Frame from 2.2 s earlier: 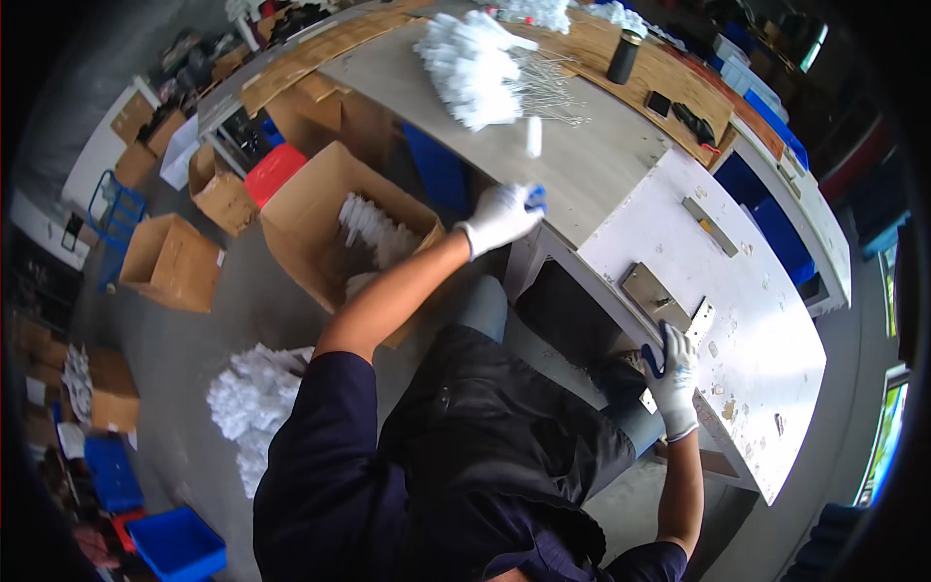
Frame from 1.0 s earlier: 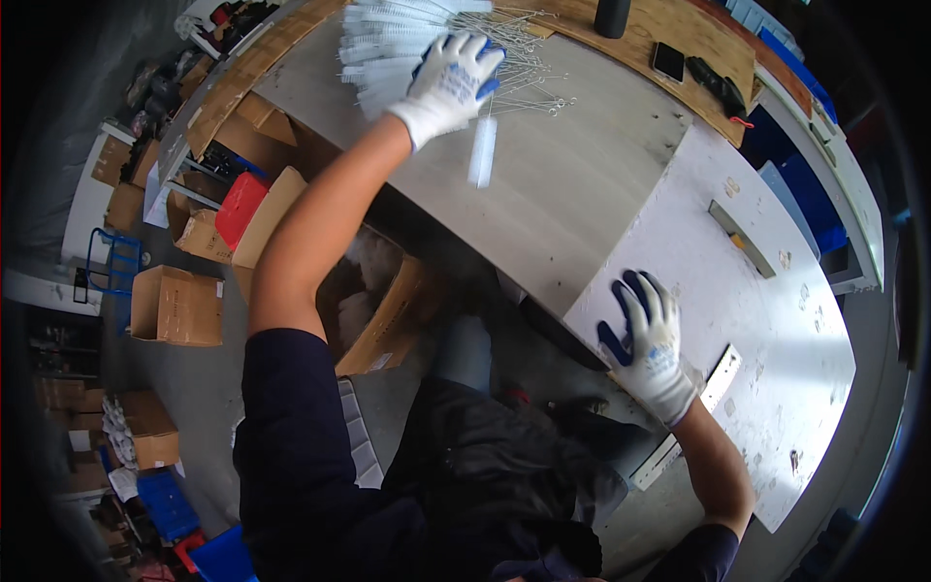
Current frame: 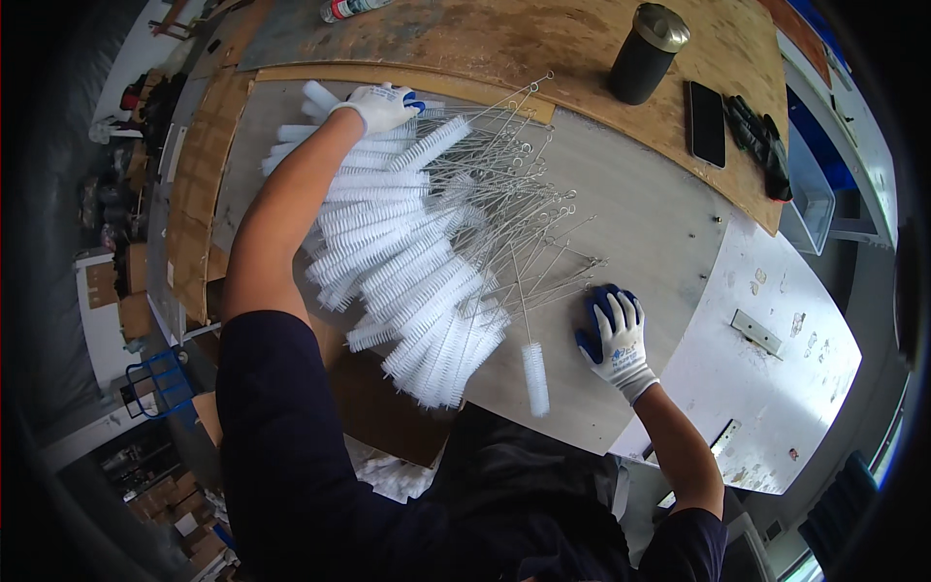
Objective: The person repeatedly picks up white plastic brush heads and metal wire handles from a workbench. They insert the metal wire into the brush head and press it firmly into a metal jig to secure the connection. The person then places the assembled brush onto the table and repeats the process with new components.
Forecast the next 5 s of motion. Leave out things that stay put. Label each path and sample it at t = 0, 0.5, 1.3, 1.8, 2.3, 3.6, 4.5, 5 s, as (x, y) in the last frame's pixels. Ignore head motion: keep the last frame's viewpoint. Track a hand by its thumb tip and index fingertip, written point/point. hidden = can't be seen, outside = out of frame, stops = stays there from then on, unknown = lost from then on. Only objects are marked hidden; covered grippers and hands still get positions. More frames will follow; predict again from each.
pile of white wire-handled brushes: (422, 240) (442, 282) (477, 274) (527, 327) stops
white wire-handled brush: (534, 367) (534, 367) (597, 390) (661, 414) (666, 472) (701, 468) (703, 427) (712, 415)
left hand: (417, 107)/(404, 89) (483, 121)/(458, 98) (324, 204)/(334, 197) (300, 286)/(272, 281) (605, 393)/(605, 379) (716, 455)/(720, 442) (721, 400)/(729, 392) (716, 396)/(726, 389)
right hand: (587, 338)/(597, 303) (595, 326)/(605, 300) (592, 339)/(580, 344) (651, 376)/(635, 385) (676, 452)/(665, 451) (696, 472)/(690, 464) (701, 436)/(708, 425) (686, 438)/(687, 429)

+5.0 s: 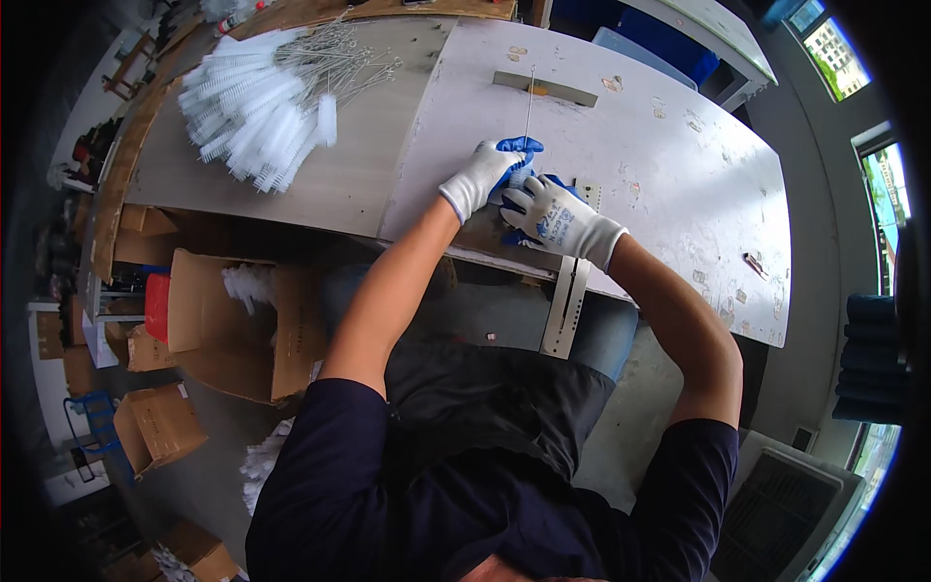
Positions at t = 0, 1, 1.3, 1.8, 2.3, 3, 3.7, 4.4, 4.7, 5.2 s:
white wire-handled brush: (522, 163) (549, 300) (504, 273) (483, 255) (461, 214) (523, 195) (583, 173) (683, 199) stops
white wire-handled brush: (327, 115) (327, 115) (327, 115) (327, 115) (327, 115) (327, 115) (314, 104) (477, 169) (508, 155) (517, 175)
left hand: (526, 156)/(540, 150) (536, 274)/(553, 281) (497, 273)/(508, 293) (457, 267)/(456, 268) (419, 192)/(428, 186) (545, 153)/(556, 160) (321, 102)/(318, 97) (473, 143)/(487, 133) (504, 139)/(518, 125) (524, 154)/(535, 147)
right hand: (524, 230)/(514, 214) (520, 228)/(531, 230) (504, 232)/(524, 243) (510, 255)/(528, 237) (501, 236)/(520, 232) (507, 243)/(524, 236) (568, 219)/(581, 214) (590, 206)/(600, 204) (502, 194)/(510, 197) (513, 200)/(525, 203)

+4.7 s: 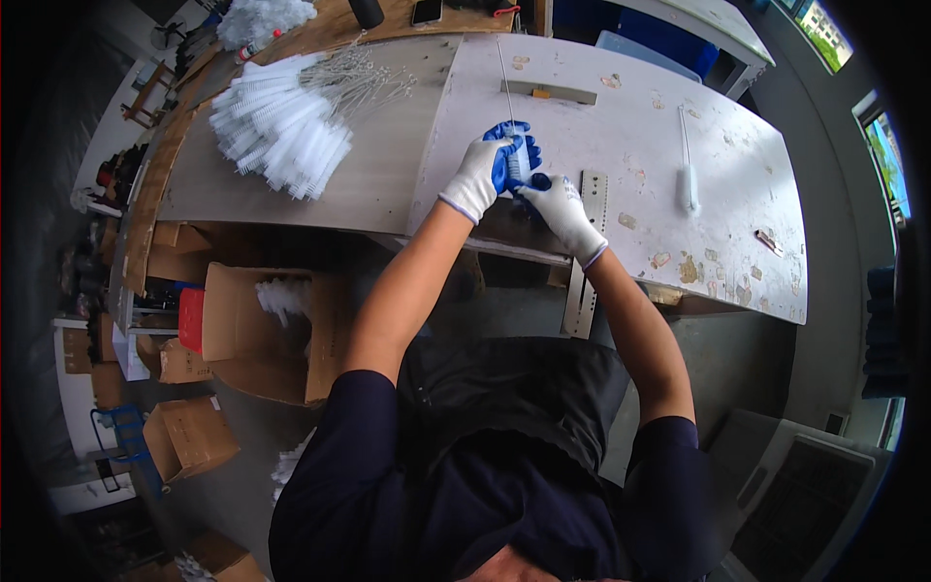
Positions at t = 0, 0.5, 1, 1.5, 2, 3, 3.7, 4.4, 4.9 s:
white wire-handled brush: (516, 153) (527, 170) (529, 166) (564, 171) (553, 274) (506, 247) (480, 210) (507, 182) (560, 168)
left hand: (514, 140)/(525, 127) (533, 153)/(543, 146) (531, 159)/(538, 153) (550, 157)/(558, 154) (546, 263)/(559, 268) (484, 262)/(490, 265) (445, 183)/(455, 179) (501, 146)/(505, 152) (344, 126)/(343, 110)
right hand: (515, 190)/(524, 193) (526, 195)/(539, 198) (543, 229)/(522, 195) (526, 227)/(533, 220) (534, 230)/(537, 229) (541, 240)/(546, 226) (520, 231)/(535, 224) (513, 222)/(530, 216) (560, 209)/(571, 196)

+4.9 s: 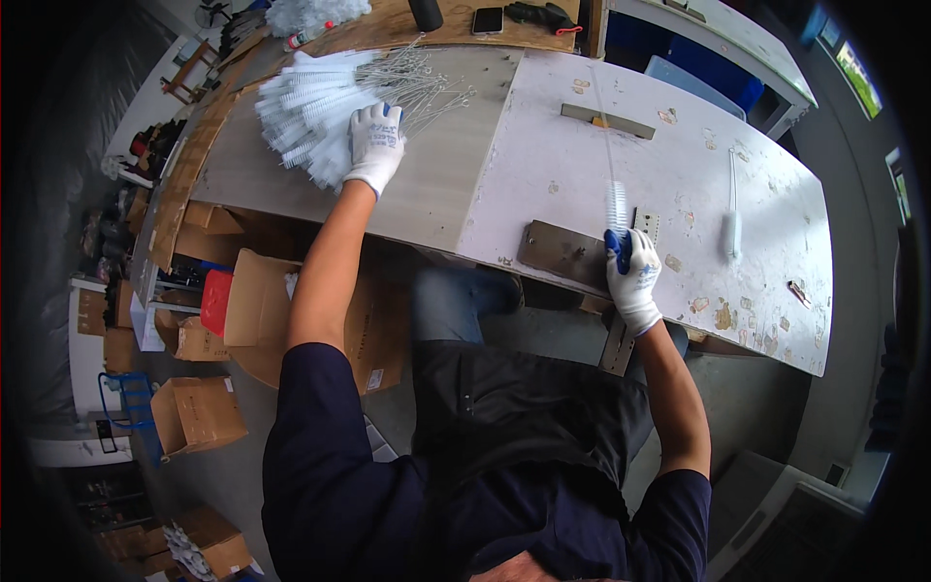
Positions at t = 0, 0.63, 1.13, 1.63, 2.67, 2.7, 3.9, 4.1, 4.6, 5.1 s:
white wire-handled brush: (733, 230) (733, 230) (733, 230) (761, 223) (748, 249) stops
white wire-handled brush: (617, 204) (732, 235) stops
white wire-handled brush: hidden hidden (348, 108) (530, 194) (583, 200) (583, 203) (620, 206) (635, 239) (607, 325) (561, 277)
left hand: (398, 130)/(398, 113) (372, 94)/(370, 90) (364, 104)/(368, 87) (525, 199)/(535, 185) (581, 161)/(596, 156) (581, 162)/(596, 159) (614, 184)/(625, 181) (580, 176)/(588, 168) (580, 301)/(602, 305) (544, 290)/(545, 307)
right hand: (611, 244)/(623, 232) (727, 264)/(743, 254) (728, 233)/(751, 220) (751, 222)/(762, 213) (584, 216)/(589, 218) (585, 216)/(592, 218) (579, 257)/(583, 250) (579, 262)/(581, 260) (582, 256)/(584, 256) (592, 278)/(602, 260)

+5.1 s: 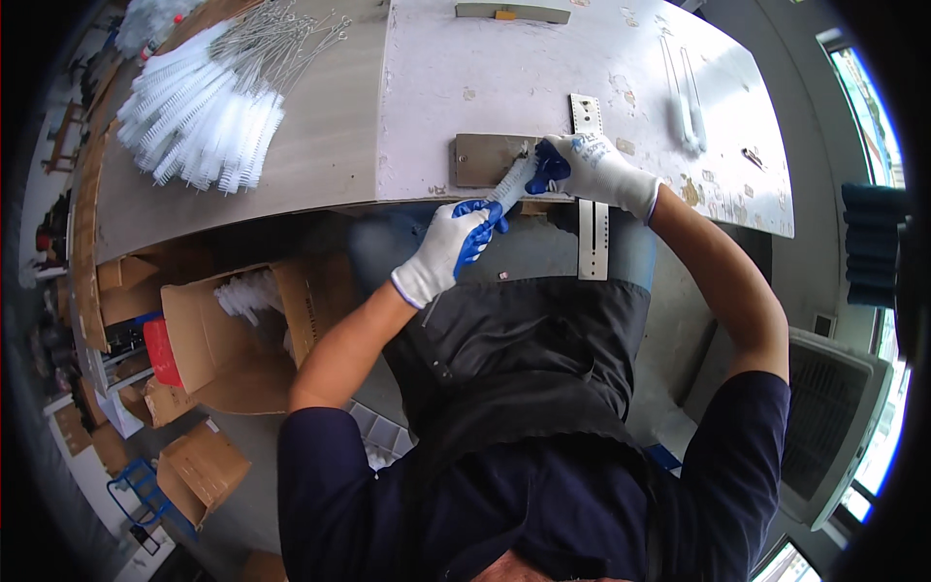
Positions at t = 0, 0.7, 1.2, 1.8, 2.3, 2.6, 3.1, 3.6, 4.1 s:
white wire-handled brush: (509, 189) (461, 175) (520, 128) (491, 116) (693, 119) (707, 130) (712, 140) stops
white wire-handled brush: hidden hidden hidden hidden hidden (207, 110) (281, 159) (473, 87) (506, 107)
left hand: (491, 210)/(498, 228) (426, 188)/(440, 176) (528, 87)/(541, 95) (287, 86)/(278, 67) (246, 85)/(235, 75) (210, 81)/(207, 84) (294, 86)/(304, 77) (461, 36)/(471, 30) (504, 68)/(512, 61)
right hand: (540, 182)/(545, 159) (514, 174)/(529, 162) (514, 187)/(526, 170) (512, 160)/(524, 143) (689, 139)/(704, 139) (699, 136)/(714, 122) (553, 152)/(563, 143) (479, 115)/(489, 128) (509, 118)/(519, 126)

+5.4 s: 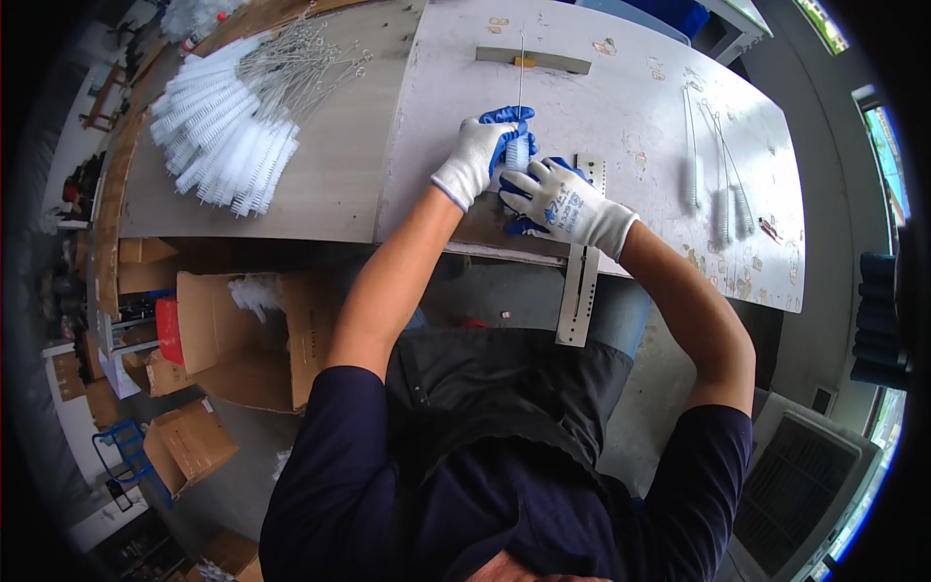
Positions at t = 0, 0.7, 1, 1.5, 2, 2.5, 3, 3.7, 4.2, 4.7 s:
white wire-handled brush: (518, 153) (582, 227) (555, 306) (497, 245) (466, 237) (488, 195) (495, 178) (680, 170) (704, 183) (731, 214)
white wire-handled brush: hidden hidden hidden hidden hidden hidden hidden hidden (191, 110) (465, 134)
left hand: (521, 126)/(530, 116) (486, 252)/(497, 245) (538, 247)/(561, 253) (482, 256)/(487, 277) (431, 295)/(437, 269) (469, 139)/(479, 132) (465, 126)/(459, 118) (265, 127)/(252, 122) (217, 80)/(219, 80) (457, 95)/(470, 77)
right hand: (526, 217)/(513, 197) (524, 229)/(528, 225) (518, 216)/(528, 215) (536, 240)/(541, 212) (515, 239)/(531, 225) (514, 241)/(526, 229) (509, 221)/(527, 208) (666, 212)/(680, 199) (701, 208)/(713, 194) (468, 187)/(487, 188)

